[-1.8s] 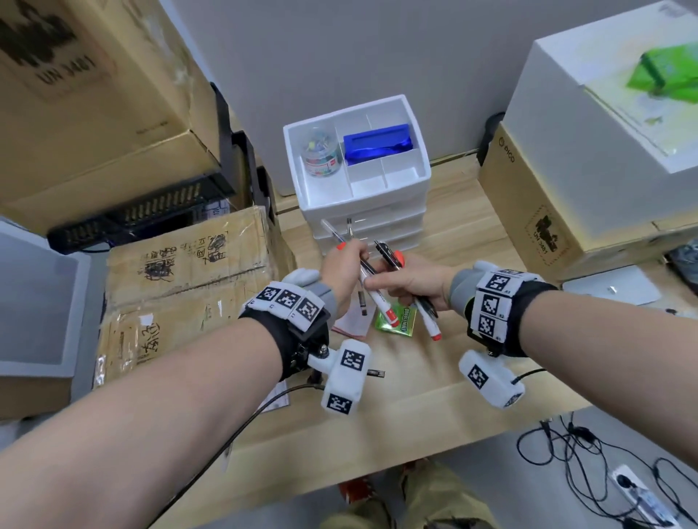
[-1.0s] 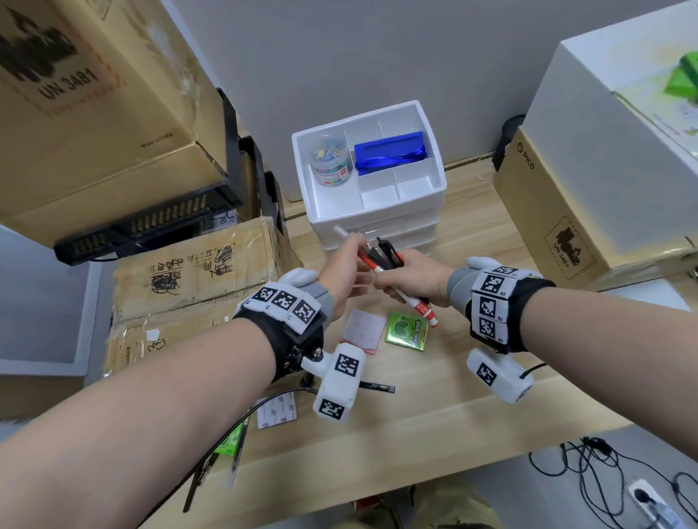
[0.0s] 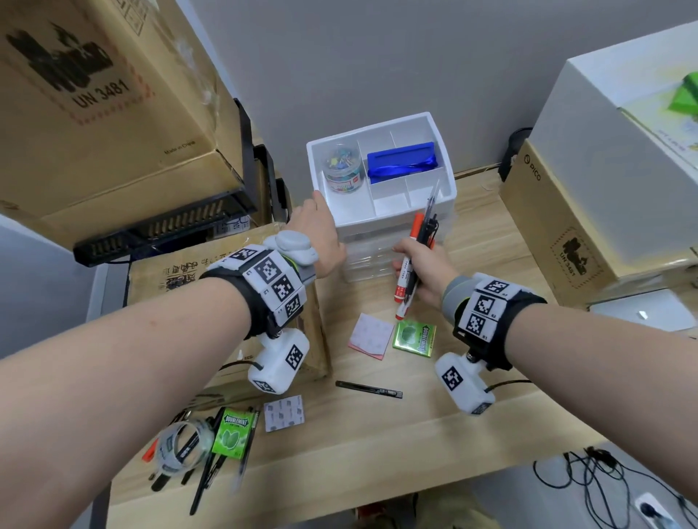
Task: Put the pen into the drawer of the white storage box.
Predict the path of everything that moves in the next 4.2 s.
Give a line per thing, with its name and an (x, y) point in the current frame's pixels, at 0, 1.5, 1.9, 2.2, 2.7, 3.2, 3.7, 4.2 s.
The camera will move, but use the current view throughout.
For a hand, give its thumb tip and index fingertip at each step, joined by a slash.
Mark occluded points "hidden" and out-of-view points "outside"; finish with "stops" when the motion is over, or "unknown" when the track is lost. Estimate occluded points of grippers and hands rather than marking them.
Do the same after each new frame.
bunch of red-capped markers and pens: (416, 253) (382, 254) (371, 262) (398, 256) stops
pink sticky note pad: (371, 335) (371, 335) (371, 335) (368, 337) (371, 333) (370, 339) (369, 345) (380, 364)
small white patterned sheet: (284, 412) (284, 412) (284, 412) (284, 412) (288, 412) (292, 411) (309, 421) (347, 414)
left hand: (337, 242)/(319, 203) (328, 243)/(314, 189) (331, 245)/(316, 194) (365, 262)/(372, 256) (358, 414)/(371, 402) (275, 428)/(283, 405) (299, 432)/(295, 414) (358, 422)/(346, 422)
right hand: (394, 247)/(404, 246) (387, 264)/(387, 254) (376, 259)/(370, 253) (391, 338)/(387, 335) (372, 342)/(384, 316) (374, 342)/(376, 333) (366, 339)/(374, 339) (381, 360)/(380, 358)

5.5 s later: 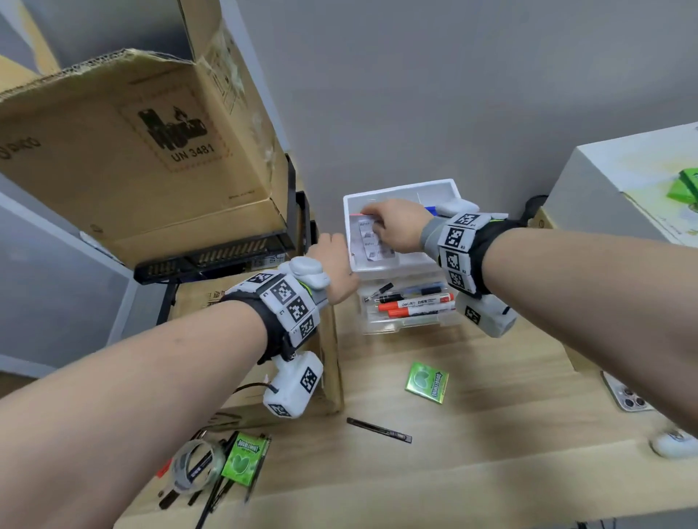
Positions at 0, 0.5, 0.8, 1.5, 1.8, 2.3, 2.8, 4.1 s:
left hand: (354, 271)/(341, 253) (361, 276)/(352, 252) (361, 270)/(352, 254) (359, 271)/(352, 253) (359, 273)/(352, 252) (365, 288)/(362, 267) (395, 378)/(396, 373) outside
right hand: (382, 225)/(363, 217) (376, 230)/(373, 222) (375, 231)/(378, 230) (387, 236)/(378, 231) (388, 236)/(386, 239) (385, 254)/(389, 247) (404, 332)/(399, 322) (245, 484)/(248, 466)

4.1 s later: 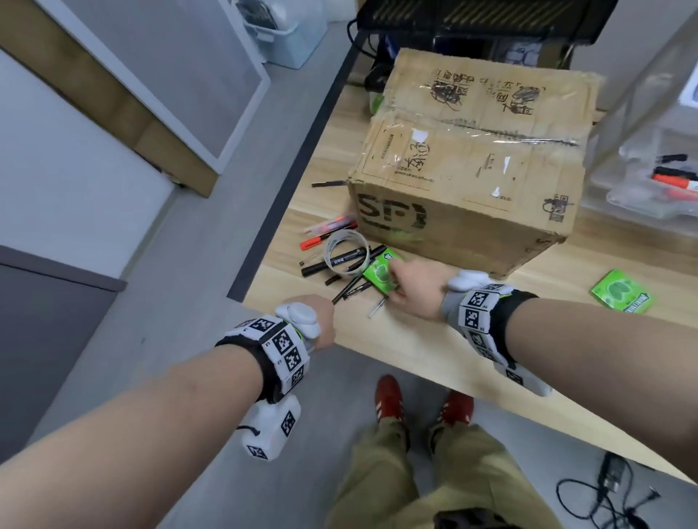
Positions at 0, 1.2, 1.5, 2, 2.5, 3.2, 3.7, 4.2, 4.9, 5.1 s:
green chewing gum pack: (382, 270) (415, 287) (419, 290) (415, 292) (419, 296) stops
roll of clear tape: (347, 252) (348, 254) (350, 252) (376, 276) (439, 301) hidden hidden hidden hidden hidden
bunch of black and red pens: (333, 253) (333, 253) (333, 253) (333, 253) (333, 253) (333, 253) (333, 253) (345, 248) (357, 259) (353, 268)
pair of clear and black pens: (369, 299) (369, 299) (369, 299) (369, 299) (369, 299) (369, 299) (368, 299) (374, 309) (382, 312) (382, 305)
left hand: (327, 326)/(323, 329) (352, 291)/(320, 240) (365, 271)/(329, 233) (389, 300)/(364, 262) (421, 322)/(402, 279) (353, 294)/(336, 264) (336, 301)/(320, 271) (338, 291)/(328, 261) (339, 289)/(336, 286) (338, 291)/(333, 283)
right hand: (392, 291)/(397, 278) (422, 317)/(434, 285) (427, 315)/(439, 285) (414, 304)/(418, 273) (459, 320)/(458, 312) (418, 297)/(427, 298) (392, 294)/(379, 288) (390, 302)/(381, 297) (393, 291)/(377, 291) (391, 285)/(375, 283)

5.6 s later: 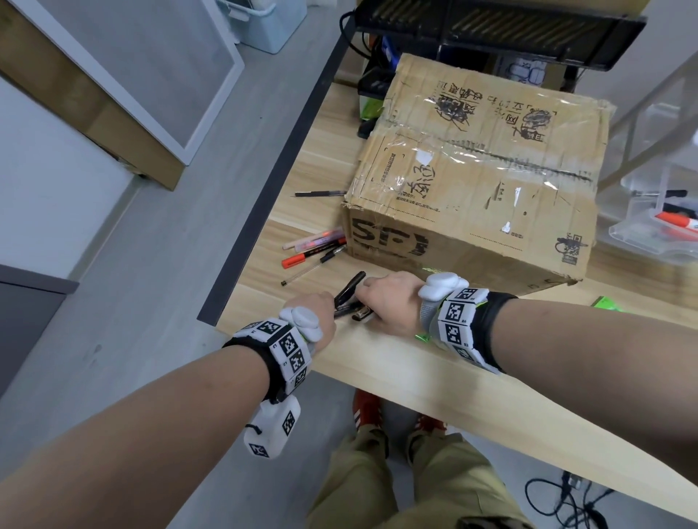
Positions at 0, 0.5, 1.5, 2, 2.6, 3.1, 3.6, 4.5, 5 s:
bunch of black and red pens: (346, 294) (340, 293) (310, 245) (321, 234) (320, 237) (315, 247) (304, 263) (295, 259) (285, 240)
pair of clear and black pens: (363, 314) (370, 313) (353, 303) (352, 300) (354, 301) (354, 307) (344, 317) (324, 303) (317, 297)
left hand: (322, 322)/(318, 312) (318, 305)/(313, 301) (306, 272)/(291, 246) (308, 259)/(300, 246) (307, 266)/(306, 262) (299, 269)/(300, 268) (301, 284)/(295, 281) (283, 282)/(283, 287) (271, 266)/(277, 266)
right hand: (369, 313)/(364, 296) (370, 313)/(374, 301) (356, 305)/(359, 297) (356, 303)/(365, 296) (358, 301)/(370, 295) (357, 309)/(368, 302) (353, 312)/(365, 304) (333, 299)/(334, 289) (325, 293)/(326, 287)

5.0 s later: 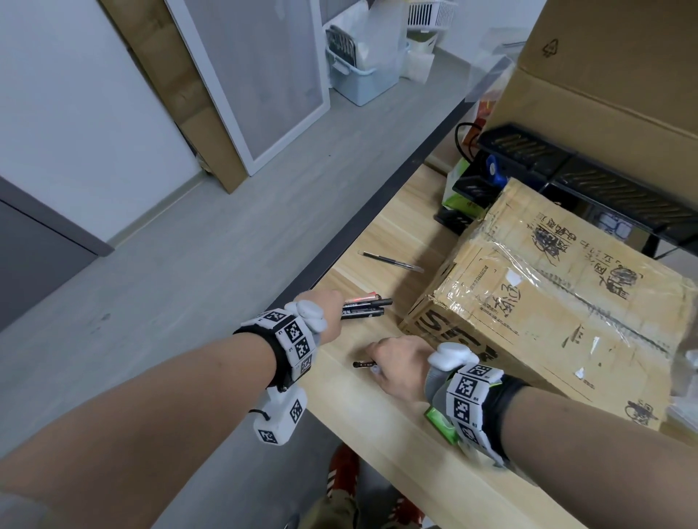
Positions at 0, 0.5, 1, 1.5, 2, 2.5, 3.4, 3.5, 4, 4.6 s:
bunch of black and red pens: (361, 307) (388, 264) (407, 267) (408, 263) (405, 274) (395, 242) outside outside outside outside
pair of clear and black pens: (366, 364) (377, 377) (387, 373) (391, 379) (401, 385) (409, 398) outside outside outside outside
left hand: (326, 315)/(330, 315) (353, 268)/(361, 263) (390, 279)/(381, 274) (398, 281)/(388, 278) (386, 285)/(385, 287) (382, 269)/(376, 269) outside outside outside outside
right hand: (371, 360)/(370, 352) (382, 372)/(381, 361) (396, 370)/(407, 363) (400, 378)/(406, 372) (410, 382)/(411, 373) (417, 396)/(427, 396) outside outside outside outside

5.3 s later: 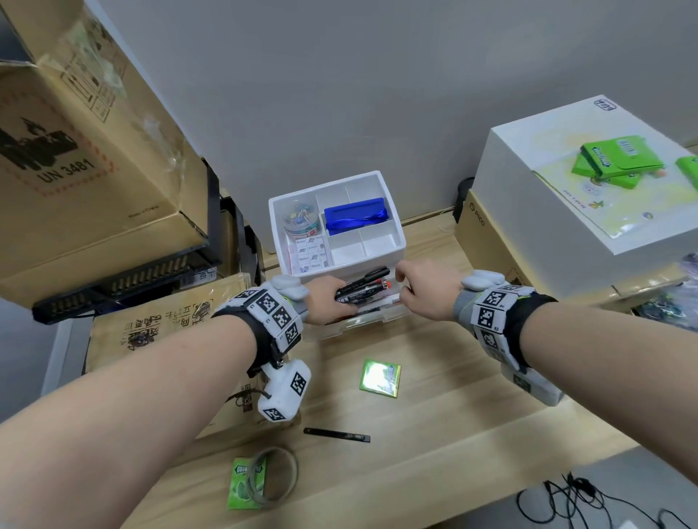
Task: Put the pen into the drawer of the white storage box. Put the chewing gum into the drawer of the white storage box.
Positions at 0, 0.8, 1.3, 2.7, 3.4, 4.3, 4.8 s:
clear plastic drawer: (363, 309) (362, 309) (363, 310) (351, 282) (349, 276) (356, 278) (356, 278)
left hand: (357, 308)/(353, 305) (362, 293)/(353, 297) (348, 305)/(347, 288) (303, 293)/(304, 274) (298, 294)/(302, 274) (320, 315)/(323, 301) (300, 313)/(298, 282)
right hand: (404, 285)/(400, 280) (400, 283)/(397, 281) (389, 293)/(392, 292) (348, 308)/(339, 289) (347, 301)/(341, 284) (355, 334)/(352, 327) (362, 314)/(363, 304)

